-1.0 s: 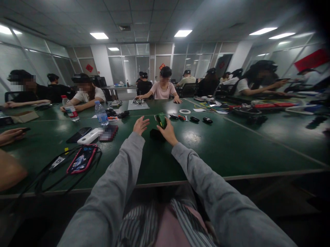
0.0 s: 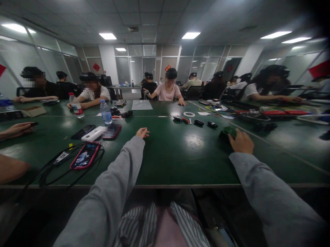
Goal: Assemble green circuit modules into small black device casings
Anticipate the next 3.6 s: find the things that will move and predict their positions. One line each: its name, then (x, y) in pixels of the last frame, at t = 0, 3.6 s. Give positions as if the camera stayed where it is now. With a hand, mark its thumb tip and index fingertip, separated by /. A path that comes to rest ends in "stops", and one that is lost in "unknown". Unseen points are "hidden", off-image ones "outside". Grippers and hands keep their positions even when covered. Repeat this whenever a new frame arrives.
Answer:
green circuit module: (229, 132) (153, 128)
small black device casing: (226, 137) (162, 129)
right hand: (230, 134)/(238, 129) (155, 134)/(159, 128)

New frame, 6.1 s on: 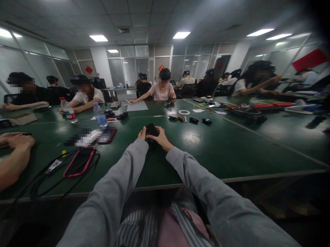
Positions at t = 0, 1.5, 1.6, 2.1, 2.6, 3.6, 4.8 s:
green circuit module: hidden (143, 133) (144, 133) (144, 133) (142, 131) (146, 132) (158, 122)
small black device casing: (152, 131) (154, 133) (154, 133) (156, 135) (152, 137) (157, 138) (157, 138)
right hand: (149, 137)/(154, 128) (159, 129)/(158, 130) (158, 130)/(157, 131) (161, 129)/(161, 128) (155, 136)/(153, 133) (145, 137)/(146, 124) (153, 127)/(160, 118)

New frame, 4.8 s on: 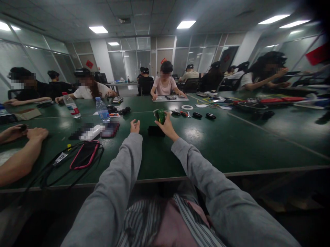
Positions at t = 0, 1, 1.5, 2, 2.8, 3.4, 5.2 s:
green circuit module: (160, 117) (162, 127) (209, 121) (220, 122) (239, 125) (241, 124) (149, 131)
small black device casing: (156, 131) (160, 134) (204, 128) (215, 129) (235, 131) (236, 130) (146, 127)
left hand: (139, 121)/(136, 119) (140, 122)/(138, 121) (140, 124)/(137, 122) (142, 124)/(140, 122) (143, 125)/(142, 123) (143, 125)/(142, 124) (148, 122)/(150, 123)
right hand: (156, 122)/(163, 112) (163, 132)/(159, 123) (208, 124)/(212, 118) unknown

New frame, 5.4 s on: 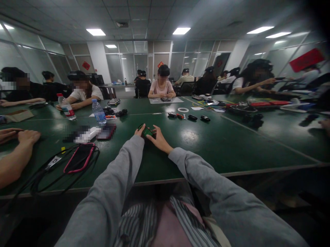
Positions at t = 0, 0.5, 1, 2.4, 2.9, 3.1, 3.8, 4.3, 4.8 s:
small black device casing: (143, 129) (144, 128) (145, 127) (148, 133) (149, 134) (149, 131) (150, 131) (152, 128) (153, 128)
right hand: (148, 136)/(153, 125) (150, 135)/(151, 129) (151, 134)/(152, 129) (147, 136)/(149, 127) (151, 135)/(151, 128) (153, 132)/(154, 129) (151, 134)/(156, 126) (154, 132)/(158, 125) (155, 131)/(157, 125)

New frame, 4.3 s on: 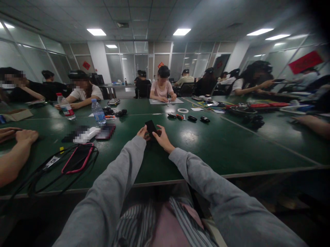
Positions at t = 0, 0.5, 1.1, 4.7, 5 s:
green circuit module: (147, 134) (146, 131) (143, 130) (149, 123) (153, 122)
left hand: (147, 125)/(148, 126) (148, 126)/(146, 123) (146, 126)/(144, 125) (146, 120)/(142, 119) (146, 119)/(144, 119)
right hand: (154, 133)/(157, 125) (155, 131)/(157, 126) (153, 132)/(154, 126) (152, 128)/(150, 118) (156, 125)/(155, 118)

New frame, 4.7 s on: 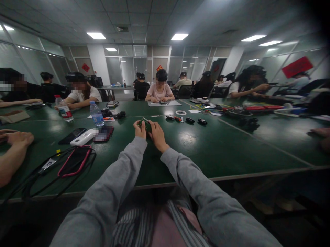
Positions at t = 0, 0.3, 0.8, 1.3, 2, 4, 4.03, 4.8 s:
green circuit module: (147, 126) (150, 124) (152, 126) (153, 127) (158, 128) (203, 123) (197, 123) (146, 131)
small black device casing: hidden (153, 135) (153, 135) (153, 135) (156, 135) (202, 127) (195, 127) (143, 134)
left hand: (144, 122)/(140, 121) (144, 122)/(142, 121) (134, 125)/(133, 125) (134, 126)/(134, 126) (134, 126)/(134, 126) (137, 128)/(137, 128) (137, 128)/(138, 128) (143, 128)/(141, 127)
right hand: (149, 131)/(148, 121) (153, 127)/(153, 120) (151, 131)/(155, 128) (151, 132)/(155, 129) (156, 133)/(160, 130) (205, 128)/(208, 124) (198, 127)/(200, 123) (145, 138)/(147, 126)

